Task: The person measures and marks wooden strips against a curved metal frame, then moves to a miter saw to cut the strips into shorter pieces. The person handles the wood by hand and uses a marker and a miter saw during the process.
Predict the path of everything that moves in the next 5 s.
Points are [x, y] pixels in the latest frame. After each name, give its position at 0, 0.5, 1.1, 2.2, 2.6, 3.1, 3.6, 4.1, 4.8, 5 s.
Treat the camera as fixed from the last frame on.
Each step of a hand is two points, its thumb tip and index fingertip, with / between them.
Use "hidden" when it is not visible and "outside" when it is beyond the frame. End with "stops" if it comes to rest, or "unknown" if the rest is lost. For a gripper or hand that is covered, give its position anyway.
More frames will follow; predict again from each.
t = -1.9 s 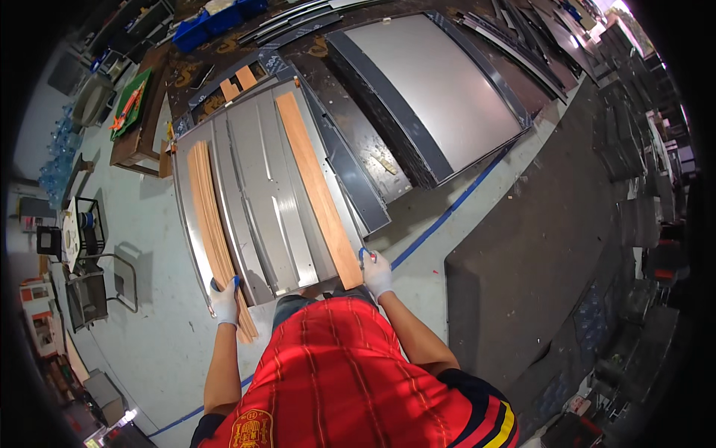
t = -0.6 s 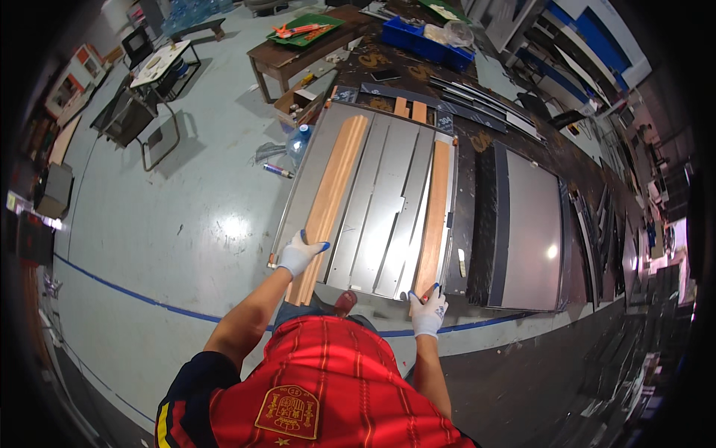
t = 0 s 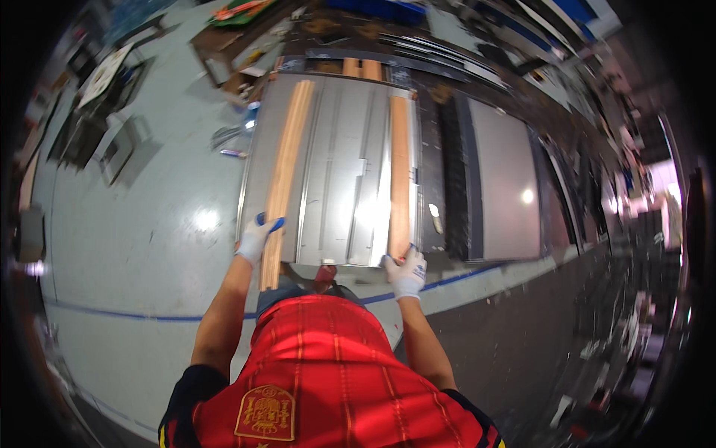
long bundle of wooden strips: [284, 174] [284, 174] [281, 157] [310, 140] stops
white marker with red end: hidden hidden hidden [437, 275] [445, 282] [441, 278] [429, 267] [426, 274] [464, 312] [473, 318]
left hand: [282, 218]/[279, 216] [275, 217]/[272, 215] [277, 209]/[253, 195] [392, 201]/[397, 157] [392, 204]/[397, 159] [399, 206]/[403, 162] [405, 207]/[405, 164] [411, 236]/[415, 221] [364, 260]/[361, 267] [362, 223]/[366, 229]
right hand: [387, 258]/[412, 245] [384, 259]/[409, 248] [392, 245]/[411, 242] [434, 271]/[441, 264] [470, 286]/[445, 282] [457, 273]/[437, 273] [448, 265]/[425, 260] [436, 268]/[416, 265] [478, 306]/[458, 303] [488, 319]/[471, 308]

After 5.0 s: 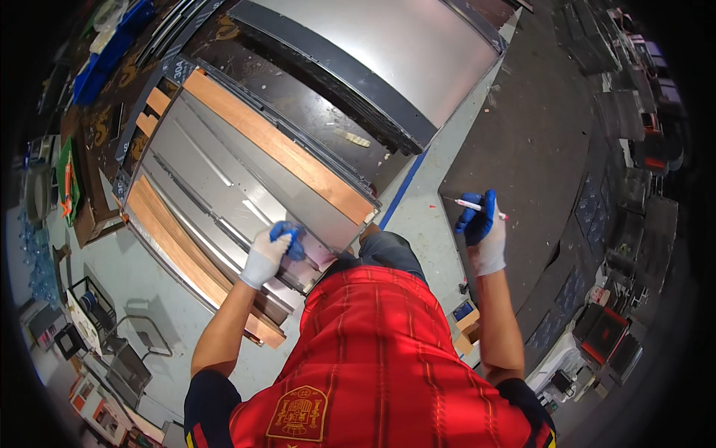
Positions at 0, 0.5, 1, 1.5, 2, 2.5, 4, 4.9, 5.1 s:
flat stack of wooden strips: [276, 146] [276, 146] [270, 138] [271, 140] [277, 151] [273, 148] [255, 148] stops
white marker with red end: [475, 207] [400, 231] [410, 232] [419, 233] [428, 235] [408, 225] [322, 130] stops
left hand: [290, 234]/[299, 230] [245, 135]/[241, 137] [254, 124]/[232, 132] [255, 127]/[234, 133] [251, 127]/[230, 133] [251, 128]/[229, 134] [255, 149]/[220, 140] stops
right hand: [493, 196]/[466, 198] [393, 230]/[394, 210] [355, 236]/[351, 217] [355, 240]/[350, 222] [421, 227]/[423, 208] [397, 207]/[386, 200] [307, 124]/[310, 139] stops

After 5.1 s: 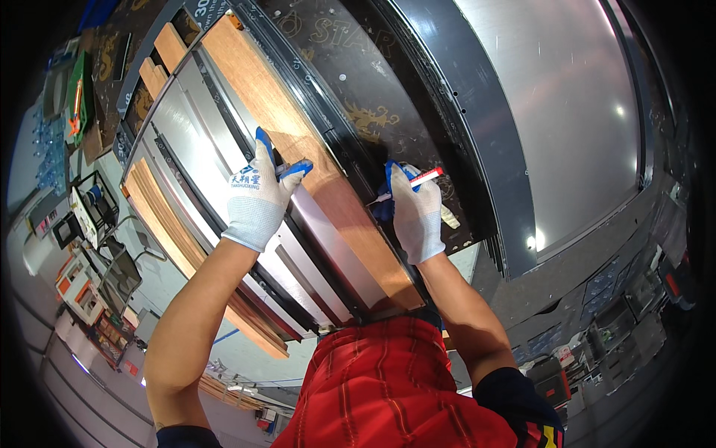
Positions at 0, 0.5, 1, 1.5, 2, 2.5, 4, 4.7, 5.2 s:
white marker with red end: [409, 185] [410, 184] [411, 185] [414, 187] [401, 180] [397, 177] [397, 175] [399, 175] [424, 262]
right hand: [392, 166]/[385, 185] [393, 165]/[387, 183] [394, 166]/[390, 186] [402, 163]/[394, 181] [390, 158]/[378, 171] [387, 155]/[374, 171] [384, 153]/[371, 168] [389, 152]/[373, 164] [405, 249]/[411, 229]

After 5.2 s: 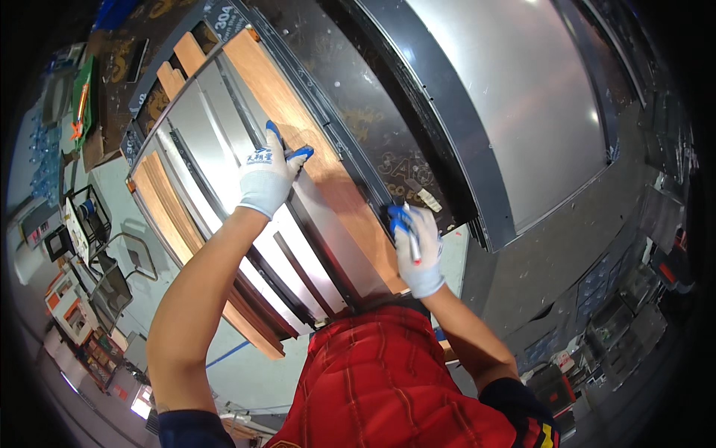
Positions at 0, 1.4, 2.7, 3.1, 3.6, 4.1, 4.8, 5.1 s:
flat stack of wooden strips: [318, 164] [323, 163] [327, 165] [327, 166] [331, 178] [330, 176] [324, 173] [323, 164]
white marker with red end: [412, 239] [402, 274] [410, 274] [410, 273] [411, 278] [413, 302] [410, 300] [408, 296]
left hand: [308, 154]/[265, 127] [308, 103]/[276, 110] [309, 102]/[290, 118] [304, 103]/[274, 116] [300, 169]/[301, 168] [357, 178]/[305, 165] [352, 168]/[303, 157] [349, 160]/[303, 147]
right hand: [394, 228]/[397, 210] [380, 285]/[388, 267] [387, 284]/[400, 264] [386, 285]/[400, 264] [387, 292]/[402, 273] [402, 292]/[422, 278] [403, 291]/[420, 280] [404, 287]/[418, 274]

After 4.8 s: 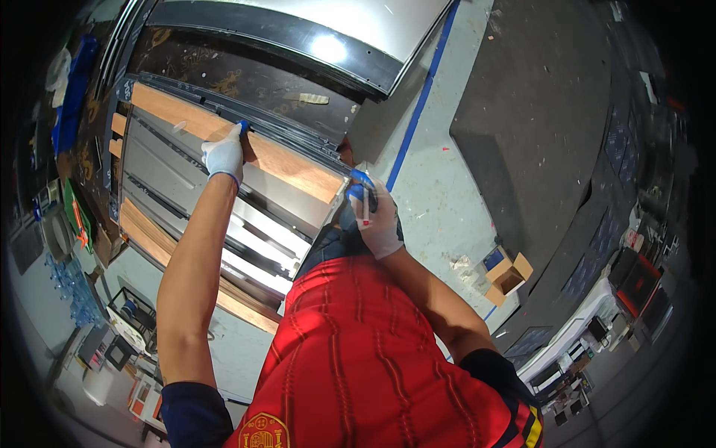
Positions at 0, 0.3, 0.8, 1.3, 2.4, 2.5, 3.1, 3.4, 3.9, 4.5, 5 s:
flat stack of wooden strips: [235, 141] [234, 136] [227, 145] [230, 145] [228, 148] [229, 148] [226, 158] [217, 174] [197, 197] [193, 215] [184, 215]
white marker with red end: [366, 205] [362, 203] [360, 204] [363, 203] [387, 207] [388, 205] [344, 120] [299, 136] [277, 170] [278, 179] [277, 188]
ribbed metal panel: [196, 195] [196, 195] [196, 195] [196, 195] [196, 195] [196, 195] [201, 208] [192, 211] [184, 212] [184, 224] [176, 220]
left hand: [246, 122]/[219, 141] [244, 119]/[217, 135] [235, 124]/[213, 144] [241, 128]/[211, 148] [287, 153]/[244, 181] [287, 153]/[243, 181] [284, 174]/[245, 194] [283, 202]/[254, 214] [287, 243]/[252, 239] [303, 259]/[259, 256] [300, 248]/[260, 251]
right hand: [352, 199]/[360, 177] [352, 195]/[356, 174] [347, 198]/[354, 176] [351, 198]/[350, 177] [376, 217]/[364, 198] [377, 216]/[364, 197] [346, 104]/[319, 121] [296, 117]/[281, 140] [268, 154]/[260, 175] [265, 169]/[266, 194] [264, 195]/[256, 194]

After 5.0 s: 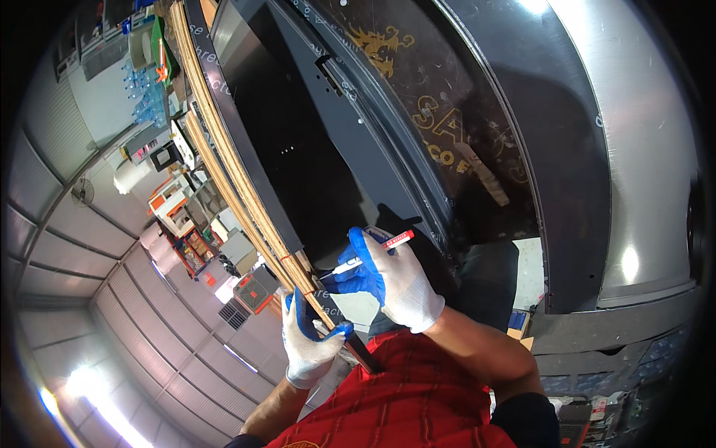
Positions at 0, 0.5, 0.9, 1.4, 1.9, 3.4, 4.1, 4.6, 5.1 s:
flat stack of wooden strips: [253, 199] [265, 189] [262, 189] [233, 203] [226, 202] [359, 128] [258, 250] [269, 262] [289, 289]
white marker with red end: [371, 254] [380, 250] [365, 244] [337, 239] [336, 239] [501, 291] [493, 357] [353, 151] [329, 72]
ribbed metal panel: [242, 202] [248, 199] [246, 203] [231, 208] [239, 193] [301, 165] [306, 174] stops
left hand: [351, 326]/[318, 290] [353, 322]/[319, 279] [341, 319]/[310, 280] [332, 328]/[307, 290] [332, 329]/[301, 290] [417, 221]/[373, 203] [282, 314]/[319, 273] [313, 325]/[320, 296] [320, 343]/[332, 323]
right hand: [351, 261]/[346, 237] [385, 225]/[356, 247] [375, 216]/[340, 238] [335, 216]/[313, 232] [326, 225]/[313, 233] [519, 291]/[480, 256] [474, 348]/[470, 291] [334, 147]/[322, 124] [337, 73]/[315, 61]

